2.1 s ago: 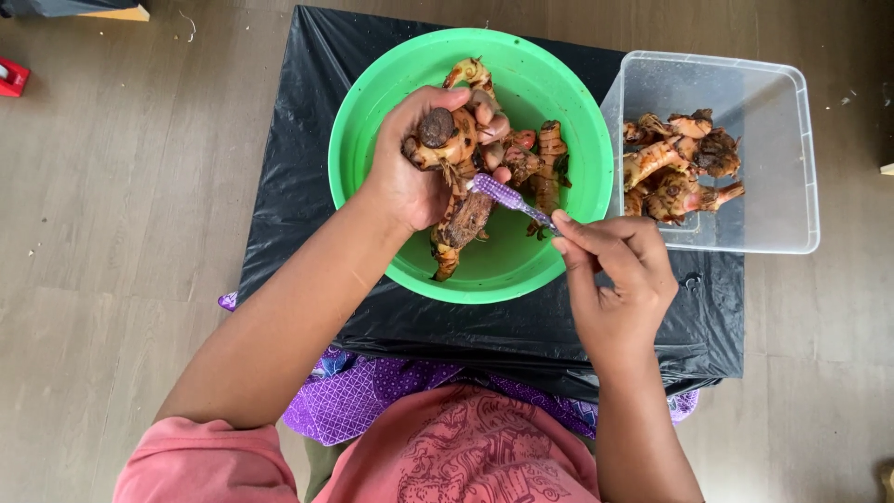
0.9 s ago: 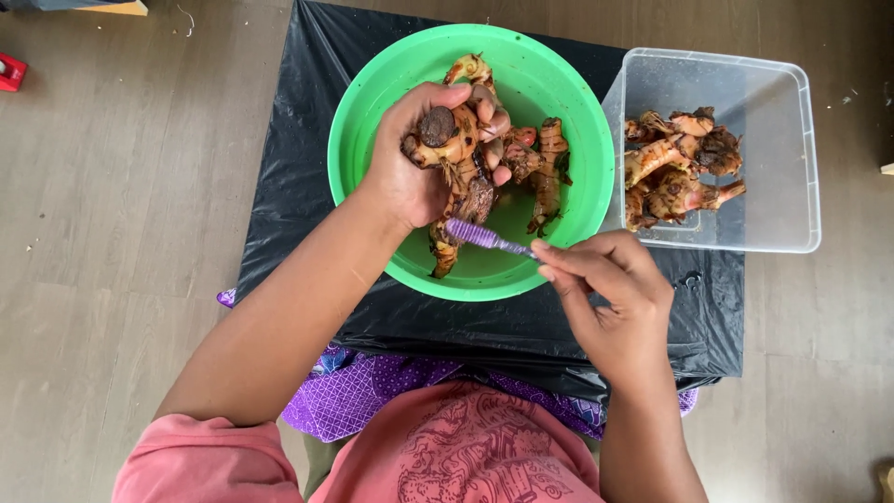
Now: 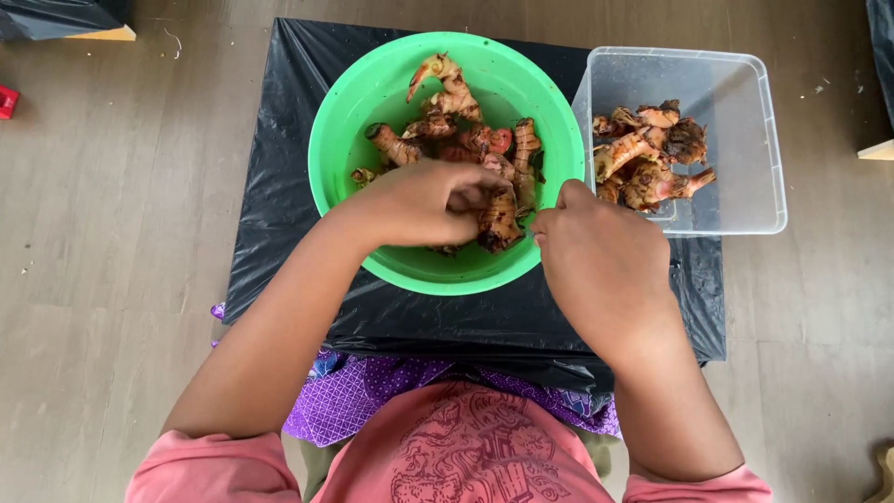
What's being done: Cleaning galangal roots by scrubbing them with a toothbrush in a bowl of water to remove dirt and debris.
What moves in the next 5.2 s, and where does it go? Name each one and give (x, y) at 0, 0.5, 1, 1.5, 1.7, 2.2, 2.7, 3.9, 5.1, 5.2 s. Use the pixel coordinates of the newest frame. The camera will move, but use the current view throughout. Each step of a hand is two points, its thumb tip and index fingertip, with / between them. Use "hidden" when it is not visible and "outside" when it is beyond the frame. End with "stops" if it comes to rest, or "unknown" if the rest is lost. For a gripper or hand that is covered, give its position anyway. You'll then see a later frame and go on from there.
purple toothbrush: hidden hidden (511, 236) (531, 181) (523, 177) (508, 213) (522, 207) (530, 206) (510, 245) (510, 241)
large knobby galangal root: (492, 212) (500, 219) (458, 146) (437, 150) (446, 151) (449, 155) (458, 155) (459, 175) stops
left hand: (468, 231)/(498, 190) (462, 241)/(464, 226) (457, 115)/(499, 111) (415, 111)/(469, 101) (412, 114)/(467, 101) (400, 112)/(486, 125) (421, 114)/(498, 106) (427, 117)/(442, 108) (413, 129)/(489, 120) (428, 132)/(445, 112)
right hand: (550, 234)/(548, 238) (562, 217)/(559, 232) (533, 240)/(529, 240) (555, 205)/(550, 176) (545, 199)/(543, 174) (538, 223)/(528, 216) (546, 219)/(542, 208) (552, 218)/(548, 206) (533, 251)/(526, 241) (535, 246)/(528, 234)

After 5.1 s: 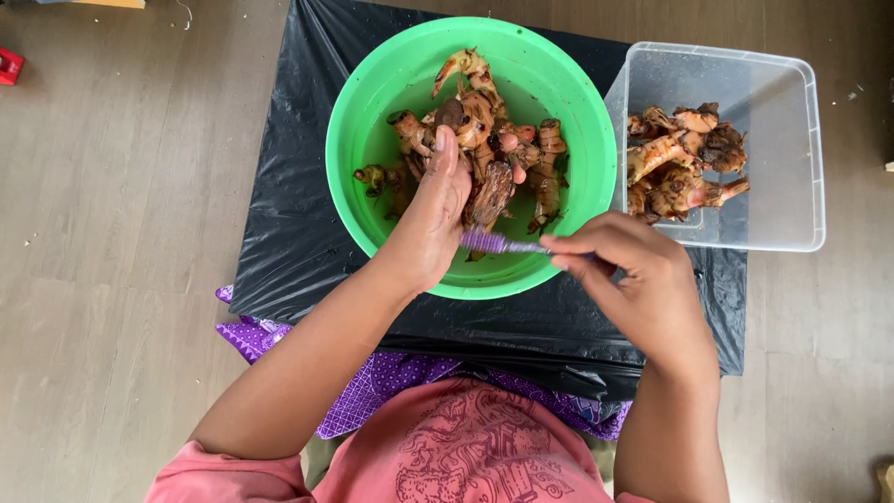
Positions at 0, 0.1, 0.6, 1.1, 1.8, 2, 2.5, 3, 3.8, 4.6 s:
purple toothbrush: (531, 247) (532, 242) (546, 223) (553, 212) (543, 234) (528, 255) hidden hidden (558, 198) (534, 186)
large knobby galangal root: (481, 168) (483, 164) (487, 167) (483, 173) (486, 171) (483, 171) (506, 208) (513, 211) (456, 134) (482, 189)
left hand: (438, 120)/(516, 113) (454, 124)/(467, 101) (460, 128)/(470, 104) (453, 137)/(459, 116) (439, 123)/(532, 131) (442, 136)/(519, 140) (477, 240)/(485, 209) (478, 227)/(484, 205) (433, 106)/(474, 100) (463, 125)/(491, 173)
right hand: (555, 255)/(549, 243) (558, 249)/(552, 237) (567, 235)/(567, 223) (575, 228)/(573, 213) (568, 245)/(566, 234) (560, 272)/(554, 249) (566, 229)/(567, 239) (572, 210)/(580, 226) (580, 218)/(574, 191) (552, 198)/(557, 188)

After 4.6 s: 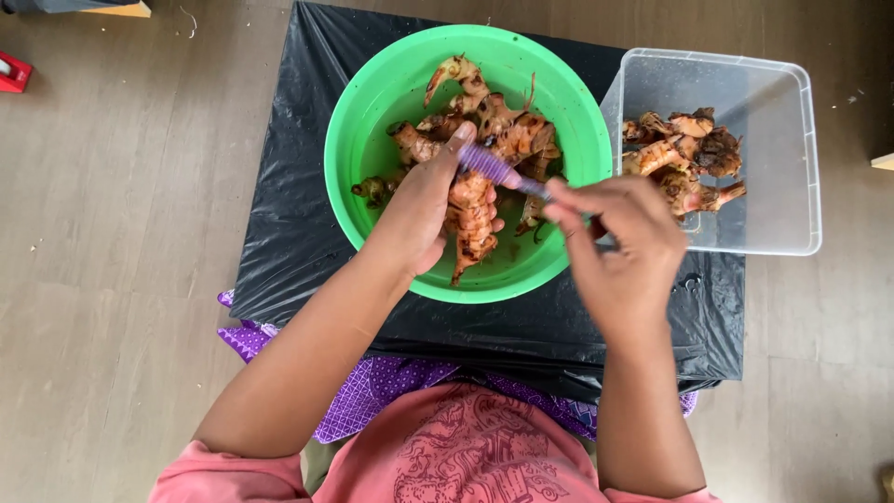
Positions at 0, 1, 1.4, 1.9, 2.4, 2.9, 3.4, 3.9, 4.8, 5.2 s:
purple toothbrush: (534, 187) (543, 186) (546, 177) (536, 196) (515, 207) (538, 200) (506, 253) (502, 249) (513, 205) (508, 235)
large knobby galangal root: (482, 190) (485, 189) (490, 187) (475, 177) (479, 176) (479, 183) (462, 162) (440, 162) (449, 149) (446, 156)
left hand: (463, 127)/(492, 174) (464, 126)/(504, 170) (479, 140)/(512, 166) (452, 129)/(484, 168) (456, 126)/(495, 162) (464, 132)/(485, 164) (433, 104)/(488, 154) (401, 96)/(473, 153) (419, 108)/(464, 120) (404, 102)/(452, 130)
right hand: (552, 199)/(557, 189) (565, 200)/(572, 191) (558, 187)/(569, 178) (548, 206)/(559, 195) (537, 220)/(541, 211) (556, 213)/(564, 205) (527, 259)/(529, 246) (525, 252)/(526, 240) (532, 217)/(536, 202) (528, 242)/(530, 229)

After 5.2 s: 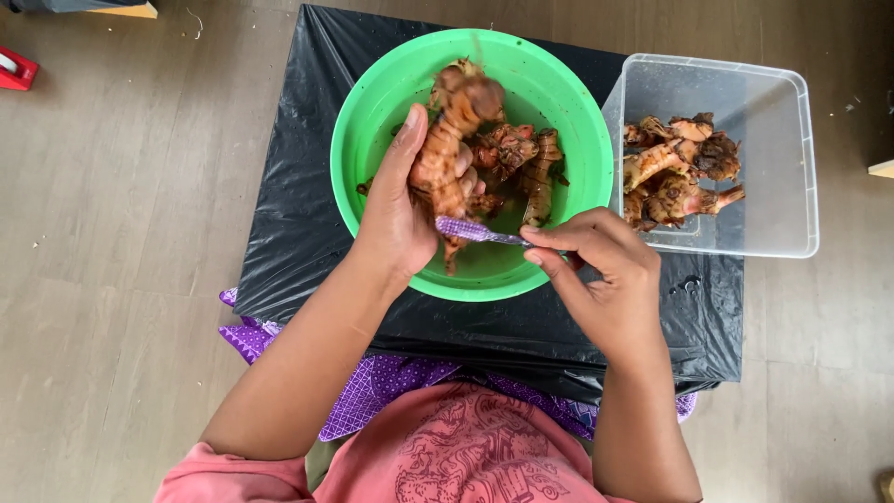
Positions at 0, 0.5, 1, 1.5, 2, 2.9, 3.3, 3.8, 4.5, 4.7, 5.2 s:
purple toothbrush: (508, 239) (511, 173) (517, 211) (505, 224) (512, 215) (546, 196) (537, 234) (523, 242) (545, 195) (538, 216) (550, 194)
large knobby galangal root: (447, 161) (457, 177) (449, 171) (428, 156) (429, 157) (476, 193) (467, 182) (465, 169) (475, 192) (466, 184) (478, 192)
left hand: (406, 108)/(453, 135) (434, 127)/(469, 146) (420, 123)/(464, 136) (382, 118)/(418, 102) (389, 113)/(433, 107) (476, 162)/(508, 140) (445, 174)/(467, 159) (450, 170)/(467, 159) (473, 176)/(502, 181) (462, 163)/(490, 155) (465, 186)/(486, 191)
right hand: (529, 246)/(530, 233) (535, 181)/(537, 169) (536, 221)/(538, 207) (522, 238)/(525, 223) (528, 229)/(533, 216) (565, 208)/(571, 202) (551, 243)/(558, 230) (539, 254)/(548, 241) (565, 209)/(570, 199) (560, 229)/(567, 222) (569, 210)/(576, 201)

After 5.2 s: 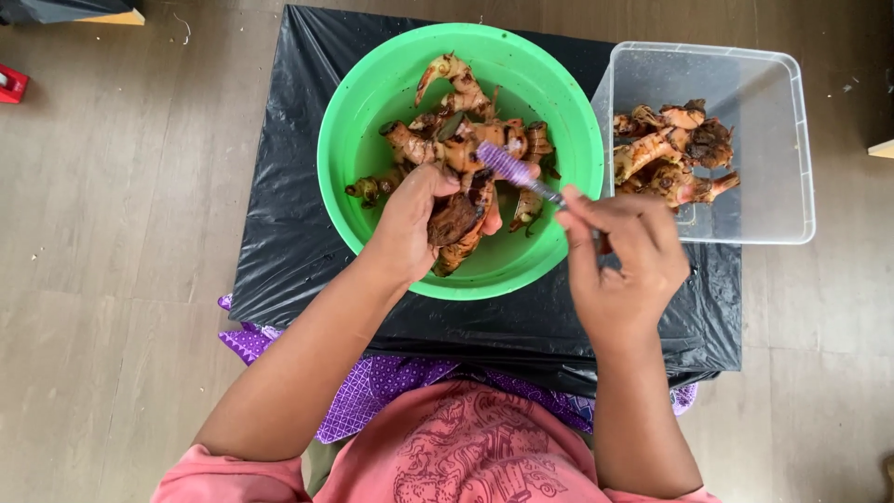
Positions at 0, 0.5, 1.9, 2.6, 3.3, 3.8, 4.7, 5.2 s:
purple toothbrush: (543, 190) (587, 200) (554, 212) (557, 218) (519, 196) (526, 206) (534, 198) (550, 205)
large knobby galangal root: (471, 189) (471, 195) (485, 197) (477, 168) (476, 153) (475, 153) (485, 184) (493, 190)
left hand: (457, 183)/(478, 188) (464, 198)/(510, 189) (479, 214)/(506, 200) (459, 179)/(494, 188) (493, 177)/(506, 151) (476, 163)/(496, 147) (470, 185)/(502, 173) (494, 187)/(533, 190)
right hand: (563, 205)/(570, 196) (594, 212)/(602, 197) (566, 247)/(574, 225) (575, 254)/(573, 226) (528, 242)/(529, 203) (544, 239)/(541, 211) (575, 213)/(562, 200) (593, 219)/(581, 211)

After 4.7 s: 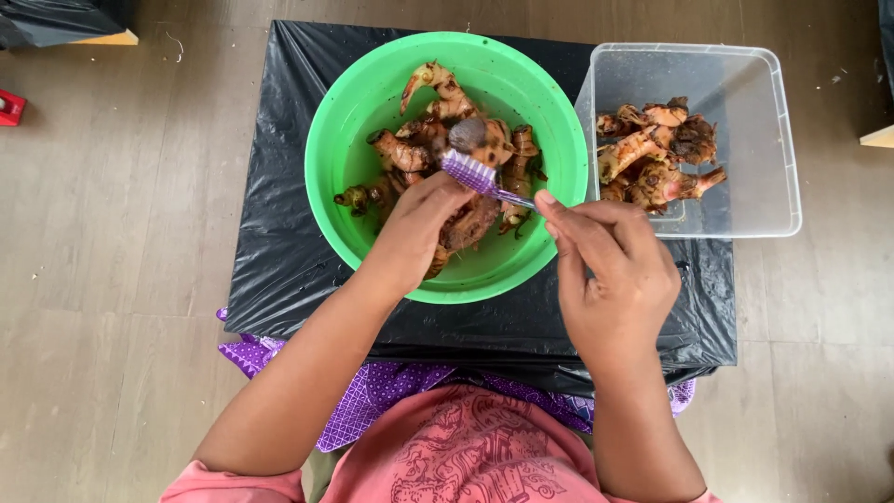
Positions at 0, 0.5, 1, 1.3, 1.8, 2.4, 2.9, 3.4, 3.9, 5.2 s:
purple toothbrush: (517, 200) (533, 207) (566, 174) (548, 206) (511, 194) (498, 184) (545, 217) (555, 207) (529, 226) (502, 243)
large knobby galangal root: (471, 189) (477, 194) (509, 213) (478, 174) (465, 161) (456, 166) (471, 193) (458, 195) (450, 196) (455, 180)
left hand: (456, 190)/(488, 176) (478, 191)/(517, 192) (491, 219)/(480, 252) (462, 188)/(485, 197) (479, 189)/(486, 146) (474, 183)/(489, 144) (464, 212)/(480, 206) (448, 203)/(481, 177) (423, 191)/(456, 177) (422, 144)/(446, 121)
right hand: (557, 214)/(544, 201) (576, 218)/(564, 211) (599, 186)/(587, 171) (566, 247)/(555, 207) (531, 242)/(521, 202) (513, 230)/(510, 191) (567, 246)/(560, 223) (577, 238)/(571, 214) (546, 249)/(542, 226) (536, 260)/(519, 246)

